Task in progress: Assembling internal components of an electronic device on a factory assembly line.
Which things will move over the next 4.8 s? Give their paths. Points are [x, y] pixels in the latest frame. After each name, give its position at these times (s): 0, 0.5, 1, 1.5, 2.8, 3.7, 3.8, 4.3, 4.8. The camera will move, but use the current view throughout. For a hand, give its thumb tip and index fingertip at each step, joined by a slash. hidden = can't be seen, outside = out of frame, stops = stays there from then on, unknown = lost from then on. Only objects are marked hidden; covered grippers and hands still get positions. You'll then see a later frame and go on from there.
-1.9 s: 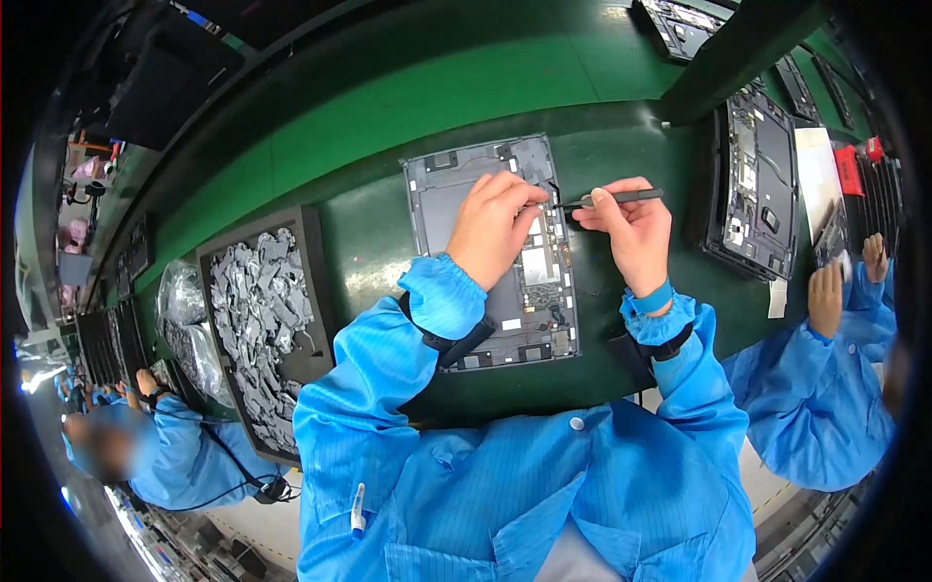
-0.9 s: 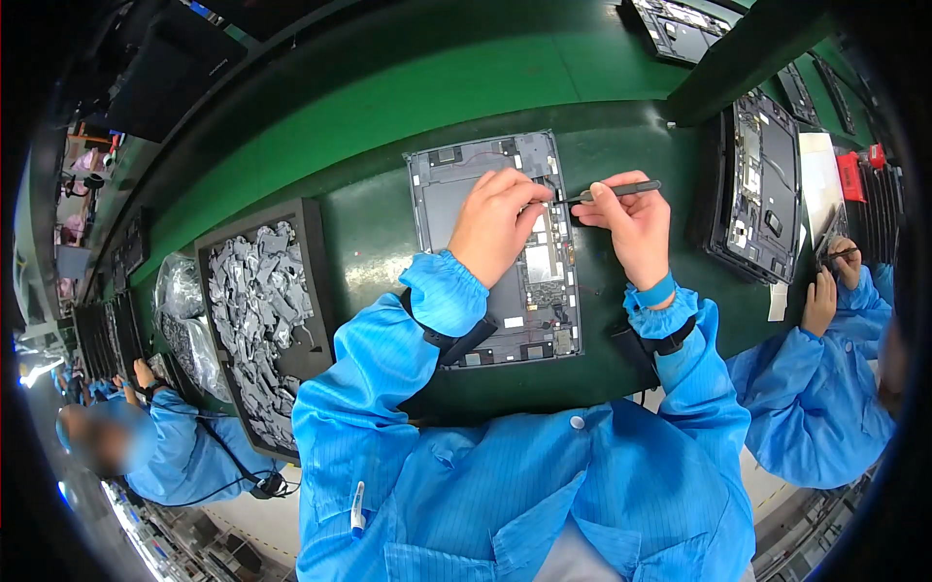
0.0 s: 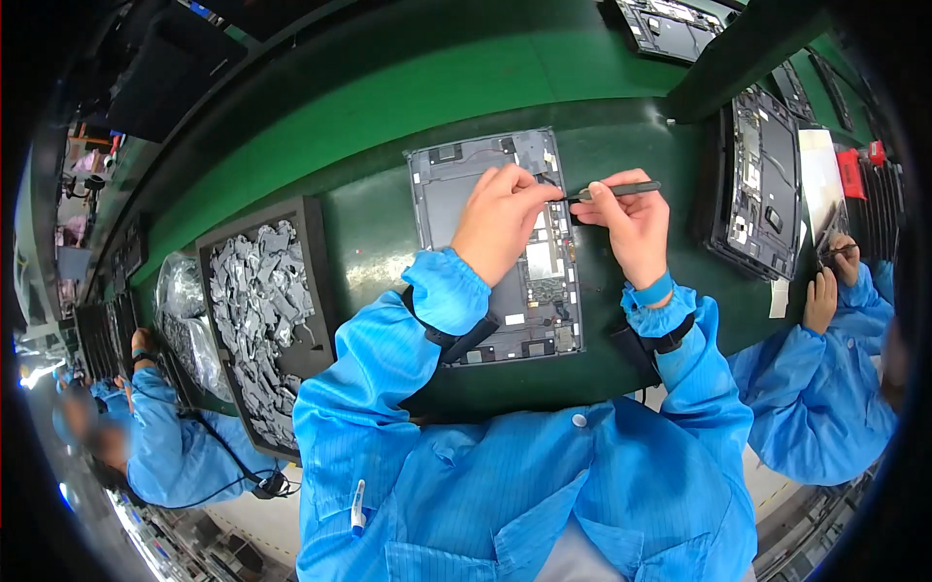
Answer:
black tweezers: [616, 191] [615, 193] [648, 192] [575, 202] [583, 296] [613, 290] [611, 287] [611, 279] [606, 281]
open gray tablet chassis: [495, 247] [495, 247] [495, 247] [495, 247] [284, 113] [250, 133] stops
open gray tablet chassis: [670, 28] [670, 28] [670, 28] [670, 28] [670, 28] [670, 28] [634, 1] [660, 21] [652, 24]
left hand: [539, 207]/[553, 194] [537, 207]/[555, 194] [539, 203]/[555, 193] [540, 202]/[555, 191] [283, 129]/[271, 131] [553, 21]/[535, 21] [537, 16]/[523, 16] [590, 30]/[581, 29] [604, 23]/[599, 32]
right hand: [594, 184]/[602, 183] [593, 185]/[600, 186] [626, 184]/[623, 181] [581, 208]/[580, 203] [565, 301]/[554, 297] [584, 291]/[567, 291] [586, 287]/[570, 288] [587, 276]/[571, 276] [583, 279]/[565, 278]

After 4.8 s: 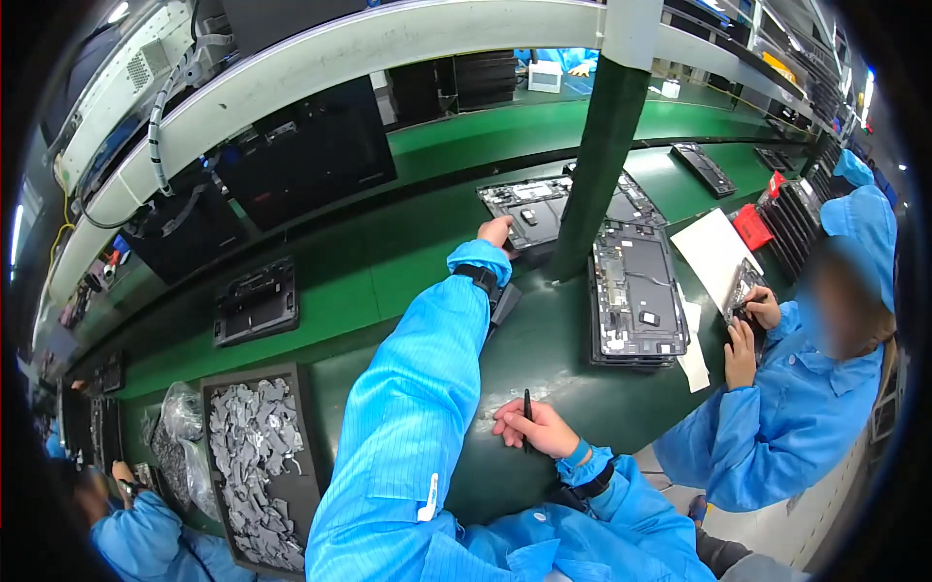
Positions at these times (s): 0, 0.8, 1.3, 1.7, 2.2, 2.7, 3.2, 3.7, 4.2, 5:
black tweezers: [527, 413] [537, 447] [505, 455] [505, 461] [508, 447] [512, 442] [533, 436] [527, 433] [513, 447] [515, 446]
open gray tablet chassis: [530, 211] [442, 409] stops
left hand: [508, 215]/[507, 222] [418, 331]/[420, 319] [467, 455]/[467, 447] [478, 480]/[481, 457] [480, 485]/[486, 458] [482, 482]/[486, 458] [474, 472]/[491, 449] [487, 479]/[490, 453] [487, 484]/[474, 458] [490, 481]/[488, 457]
right hand: [508, 415]/[495, 417] [522, 451]/[514, 442] [508, 461]/[497, 453] [507, 461]/[494, 453] [499, 454]/[496, 444] [503, 448]/[498, 438] [524, 441]/[526, 433] [522, 441]/[524, 433] [514, 452]/[504, 446] [518, 447]/[512, 440]

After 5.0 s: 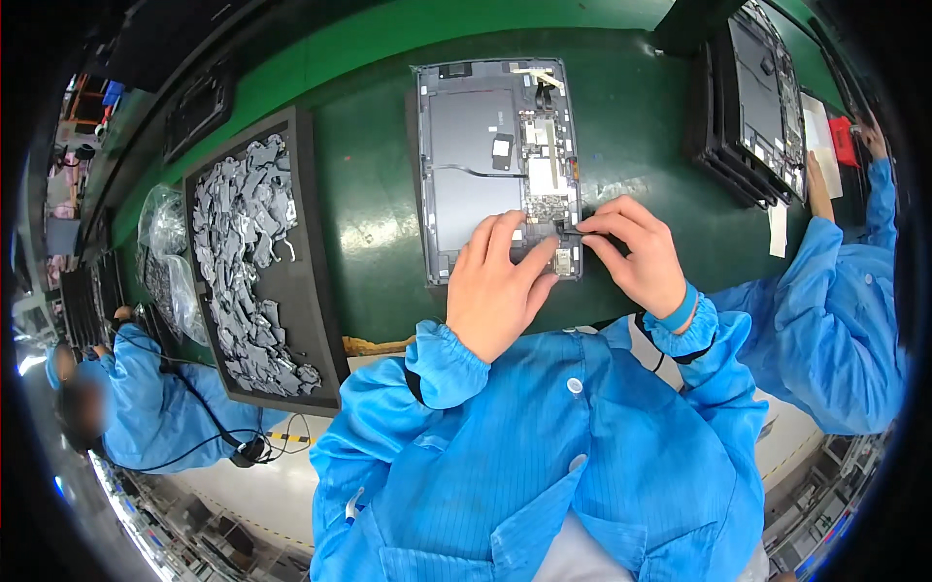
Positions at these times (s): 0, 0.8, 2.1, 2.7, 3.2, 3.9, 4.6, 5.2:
black tweezers: [590, 234] [588, 232] [611, 216] [609, 210] [601, 208] [605, 211] stops
right hand: [593, 238]/[588, 225] [585, 247]/[576, 239] [604, 216]/[602, 203] [593, 223]/[596, 202] [586, 224]/[589, 202] [586, 226]/[592, 204] stops

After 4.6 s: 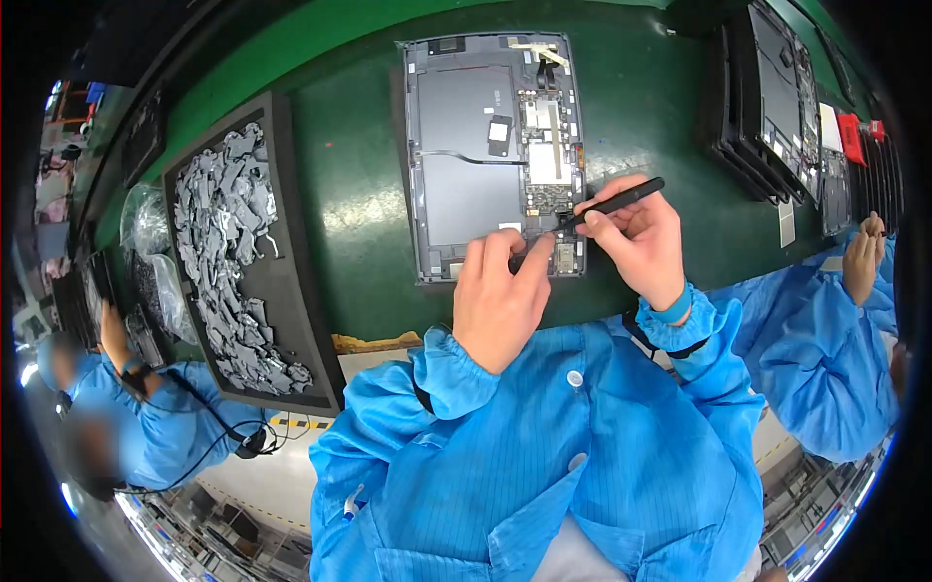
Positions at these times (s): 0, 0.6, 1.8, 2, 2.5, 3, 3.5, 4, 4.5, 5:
black tweezers: [612, 204] [609, 209] [674, 187] [664, 177] [667, 172] [602, 87] [598, 76] [660, 113] [627, 102] [625, 99]
small gray speaker module: hidden hidden hidden hidden [258, 308] [218, 299] [377, 196] [536, 65] [537, 65] [549, 52]
left hand: [533, 267]/[547, 237] [532, 267]/[545, 236] [347, 313]/[347, 296] [267, 321]/[253, 311] [266, 302]/[255, 299] [192, 309]/[198, 304] [355, 201]/[366, 157] [538, 80]/[547, 57] [536, 71]/[550, 56] [553, 61]/[559, 48]
right hand: [588, 217]/[597, 194] [585, 224]/[595, 201] [674, 173]/[664, 165] [664, 168]/[650, 158] [663, 163]/[650, 155] [581, 100]/[588, 90] [576, 92]/[582, 86] [635, 106]/[626, 103] [595, 105]/[604, 99] [600, 97]/[602, 95]

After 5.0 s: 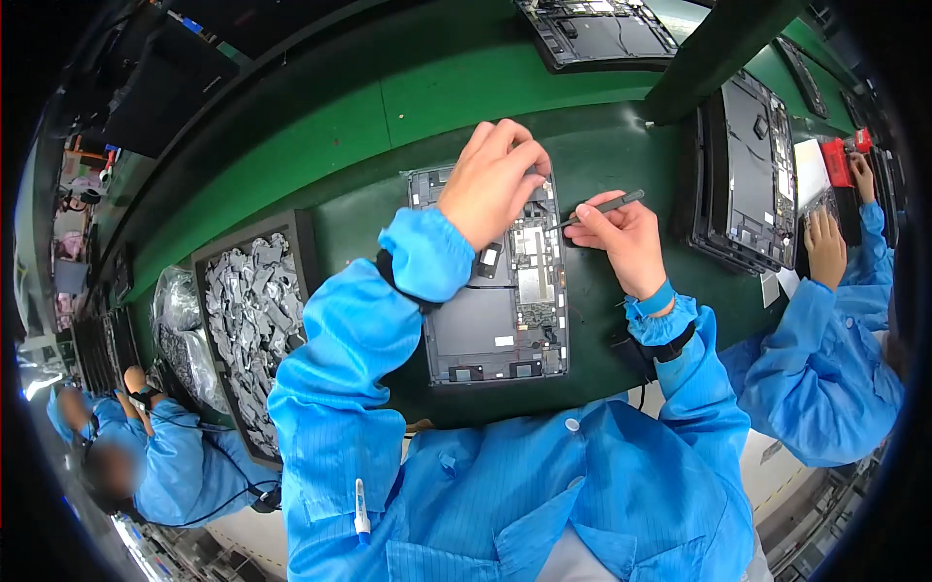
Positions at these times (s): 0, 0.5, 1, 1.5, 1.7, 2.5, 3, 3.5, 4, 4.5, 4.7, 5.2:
black tweezers: [604, 207] [602, 210] [604, 212] [606, 214] [606, 214] [606, 216] [605, 214] [566, 228] [554, 227] [561, 252] [561, 217] [544, 303]
open gray tablet chassis: [488, 274] [488, 274] [488, 274] [488, 274] [488, 274] [488, 274] [488, 274] [488, 274] [488, 274] [471, 265] [433, 223] [292, 109]
small gray speaker module: [533, 178] [530, 179] [530, 179] [530, 179] [530, 179] [530, 179] [530, 179] [530, 179] [530, 179] [510, 156] [448, 104] hidden
left hand: [537, 184]/[541, 171] [535, 231]/[535, 222] [528, 232]/[532, 219] [528, 231]/[533, 217] [529, 229]/[532, 218] [528, 234]/[548, 218] [528, 232]/[548, 218] [528, 231]/[546, 216] [528, 231]/[538, 216] [414, 246]/[397, 229] [360, 199]/[366, 195] [276, 127]/[265, 151]
right hand: [581, 209]/[584, 204] [581, 207]/[580, 205] [581, 209]/[586, 205] [580, 210]/[586, 210] [579, 211]/[587, 210] [579, 211]/[588, 210] [580, 211]/[586, 209] [581, 237]/[572, 225] [574, 234]/[562, 227] [544, 253]/[543, 227] [548, 230]/[540, 207] [533, 312]/[516, 297]

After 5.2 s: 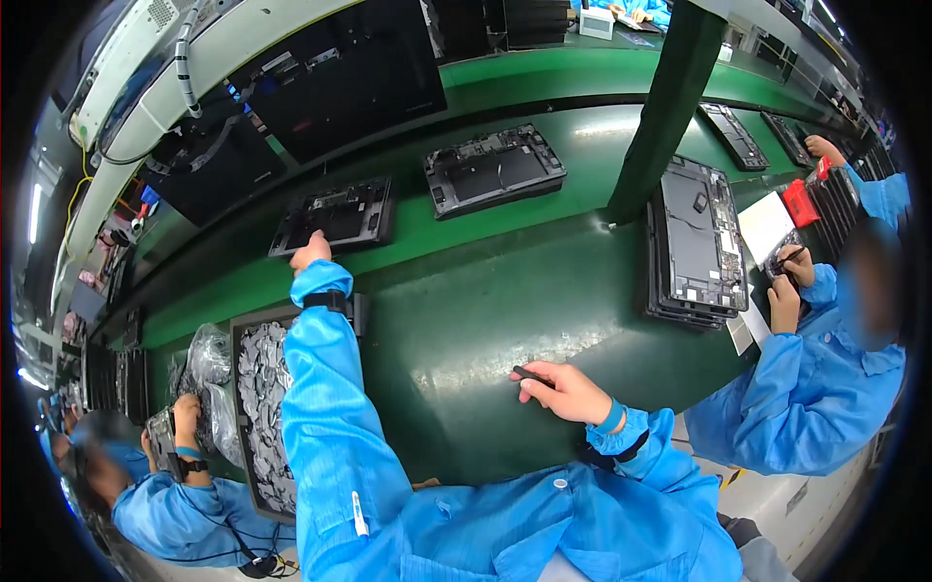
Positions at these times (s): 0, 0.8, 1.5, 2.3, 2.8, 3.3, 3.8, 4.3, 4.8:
black tweezers: [533, 377] [555, 355] [570, 381] [569, 391] [573, 376] [603, 379] [592, 385] [593, 381] [578, 376]
open gray tablet chassis: [333, 217] [314, 253] stops
open gray tablet chassis: [494, 169] [479, 167] [510, 350] [503, 342] stops
left hand: [313, 230]/[302, 249] [407, 174]/[402, 184] [485, 266]/[488, 256] [537, 405]/[552, 381] [540, 413]/[554, 383] [534, 412]/[553, 386] [525, 406]/[551, 384] [534, 412]/[547, 385] [532, 411]/[536, 389]
right hand: [524, 383]/[510, 374] [546, 371]/[532, 363] [578, 386]/[568, 376] [572, 385]/[566, 377] [568, 380]/[565, 367] [586, 381]/[587, 374] [577, 387]/[577, 382] [582, 385]/[587, 370] [575, 385]/[568, 380]

